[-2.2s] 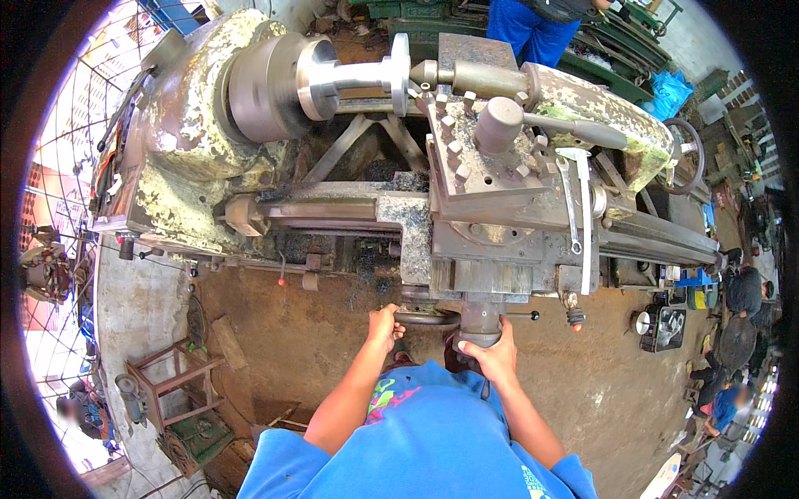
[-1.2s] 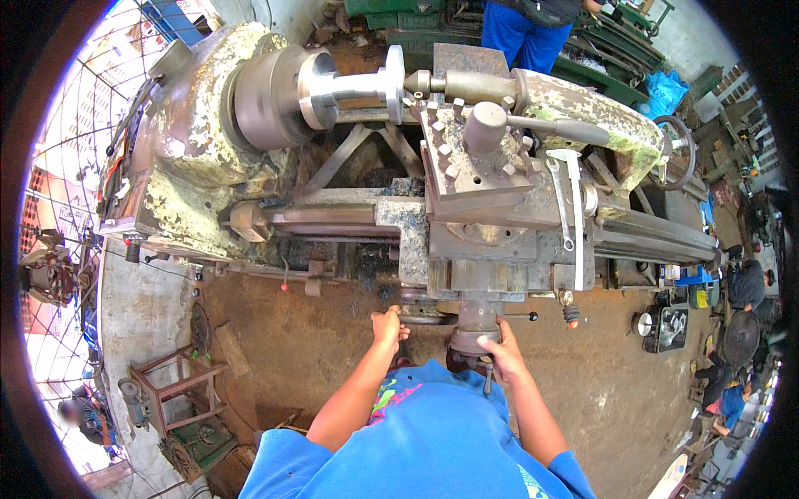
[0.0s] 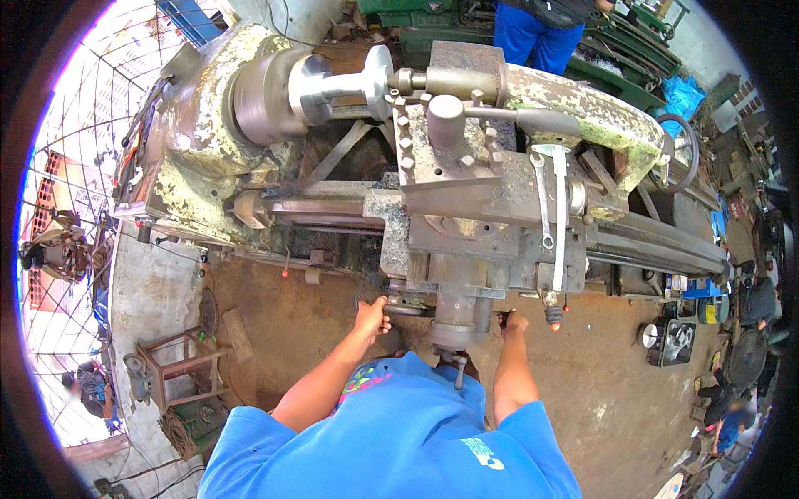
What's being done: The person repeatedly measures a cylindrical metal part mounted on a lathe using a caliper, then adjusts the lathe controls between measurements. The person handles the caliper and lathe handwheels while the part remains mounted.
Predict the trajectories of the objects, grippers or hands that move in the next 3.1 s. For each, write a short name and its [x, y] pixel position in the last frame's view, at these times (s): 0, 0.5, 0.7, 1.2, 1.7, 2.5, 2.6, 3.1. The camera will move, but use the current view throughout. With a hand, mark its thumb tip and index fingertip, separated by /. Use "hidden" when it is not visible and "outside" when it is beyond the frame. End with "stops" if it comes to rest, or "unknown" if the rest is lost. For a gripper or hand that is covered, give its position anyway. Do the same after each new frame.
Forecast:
ribbed lever with orange tip: [553, 316] [553, 316] [553, 315] [555, 299] stops
left hand: [385, 297]/[374, 306] [407, 303]/[359, 298] [405, 306]/[364, 299] [402, 306]/[365, 299] [399, 304]/[363, 297] [395, 303]/[362, 297] [394, 303]/[362, 297] [358, 337]/[350, 333]
right hand: [513, 307]/[508, 312] [546, 310]/[541, 311] [586, 303]/[581, 300] [565, 285]/[569, 284] stops

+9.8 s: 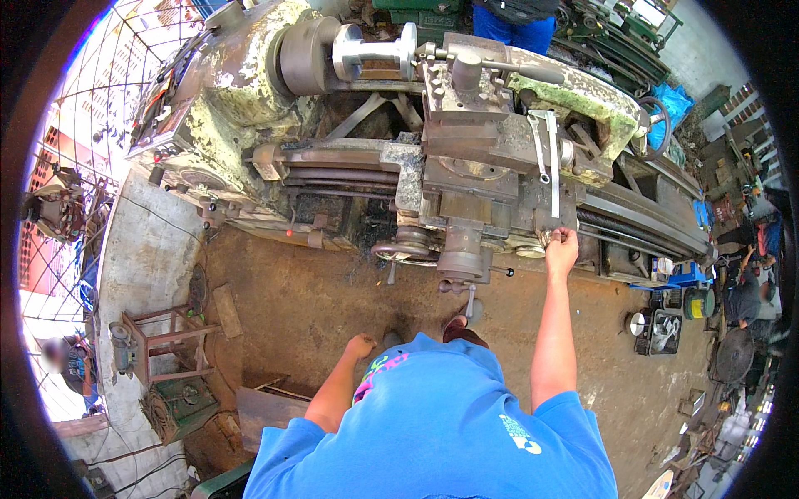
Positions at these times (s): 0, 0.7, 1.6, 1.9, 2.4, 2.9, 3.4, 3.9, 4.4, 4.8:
ribbed lever with orange tip: [558, 237] [558, 236] [557, 236] [557, 236] [556, 236] [555, 237] [556, 237] [556, 237] [551, 254] [550, 260]
left hand: [376, 344]/[371, 341] [377, 347]/[371, 345] [376, 345]/[371, 343] [374, 344]/[368, 340] [376, 346]/[371, 344] [376, 346]/[371, 345] [377, 346]/[371, 345] [376, 343]/[370, 342] [381, 338]/[377, 344] [375, 319]/[377, 320]
right hand: [558, 231]/[559, 231] [557, 231]/[559, 232] [558, 231]/[559, 232] [558, 230]/[560, 231] [557, 230]/[558, 231] [557, 232]/[558, 232] [555, 231]/[557, 231] [555, 232]/[556, 233] [557, 255]/[553, 255] [512, 278]/[507, 281]

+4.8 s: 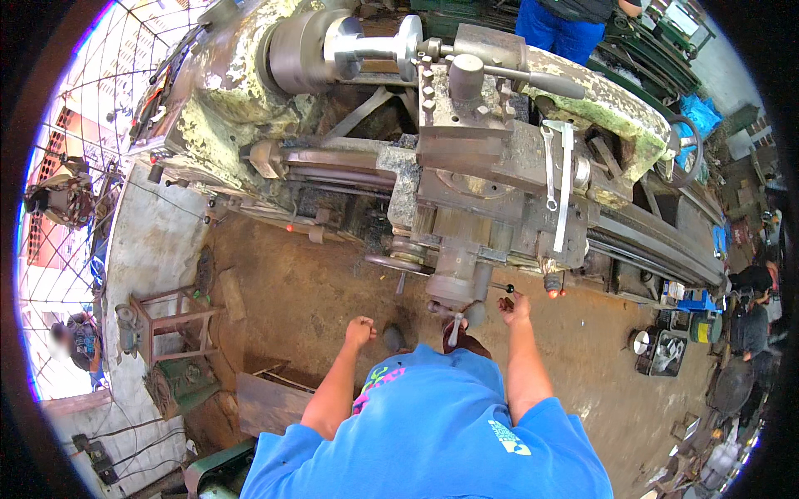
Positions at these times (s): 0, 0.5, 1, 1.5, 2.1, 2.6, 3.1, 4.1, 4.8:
left hand: [370, 321]/[372, 322] [368, 263]/[363, 262] [383, 254]/[377, 259] [352, 324]/[344, 318] [383, 248]/[382, 260] [390, 251]/[386, 262] stops
right hand: [515, 291]/[509, 293] [511, 287]/[505, 287] [515, 291]/[510, 289] [516, 290]/[511, 289] [518, 288]/[511, 289] [527, 286]/[513, 287] [570, 269]/[570, 270] [560, 264]/[561, 266] [560, 264]/[562, 264]

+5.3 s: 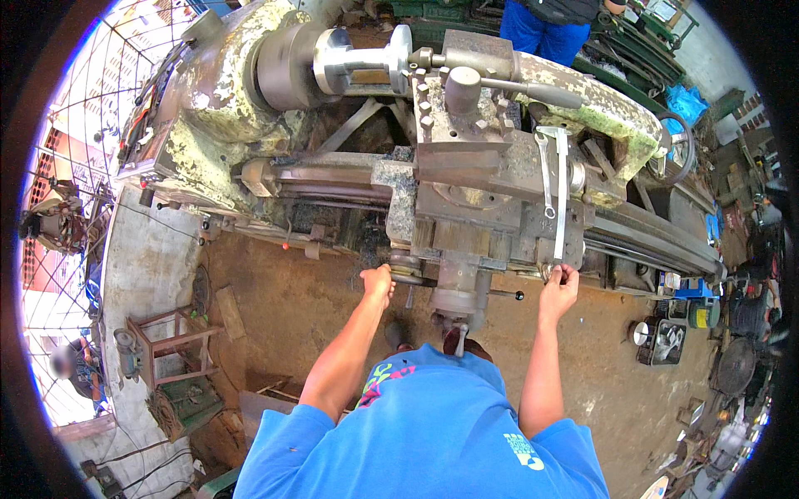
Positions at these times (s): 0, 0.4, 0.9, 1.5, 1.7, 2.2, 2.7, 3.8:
silver vernier caliper: [563, 187] [563, 187] [563, 187] [563, 187] [563, 187] [563, 187] [563, 187] [622, 147]
metal carriage handwheel: [407, 278] [407, 278] [405, 277] [405, 277] [405, 276] [408, 277] [424, 274] [424, 274]
ribbed lever with orange tip: [558, 274] [558, 274] [558, 273] [560, 273] [560, 273] [559, 274] [551, 292] [551, 292]
left hand: [387, 266]/[385, 273] [386, 265]/[387, 274] [374, 262]/[376, 268] [373, 260]/[368, 266] [372, 260]/[385, 274] [400, 270]/[372, 266] [358, 288]/[344, 284] [613, 232]/[612, 246]
right hand: [559, 267]/[561, 267] [558, 267]/[561, 267] [558, 265]/[560, 266] [561, 267]/[563, 267] [563, 267]/[564, 268] [562, 268]/[564, 267] [574, 275]/[572, 281] [638, 217]/[619, 207]

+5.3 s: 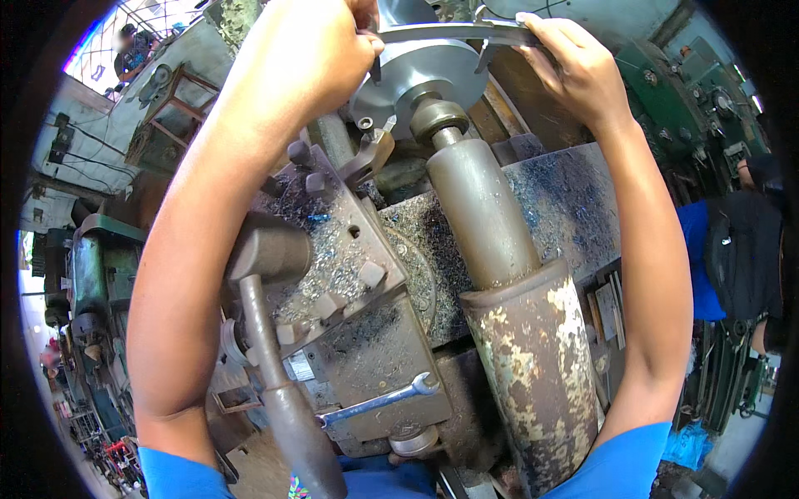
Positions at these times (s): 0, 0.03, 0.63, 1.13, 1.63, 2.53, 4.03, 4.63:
silver vernier caliper: [452, 31] [454, 35] [448, 62] [448, 63] [454, 64] [450, 60] [440, 59] [447, 65]
left hand: [374, 37]/[365, 29] [375, 40]/[367, 35] [380, 67]/[374, 58] [384, 73]/[374, 63] [391, 71]/[379, 62] [371, 65]/[359, 51] unknown
right hand: [525, 49]/[521, 16] [525, 50]/[520, 18] [507, 70]/[505, 47] [500, 71]/[507, 65] [500, 70]/[507, 70] [503, 67]/[504, 66] [497, 70]/[496, 66] [493, 71]/[500, 72]

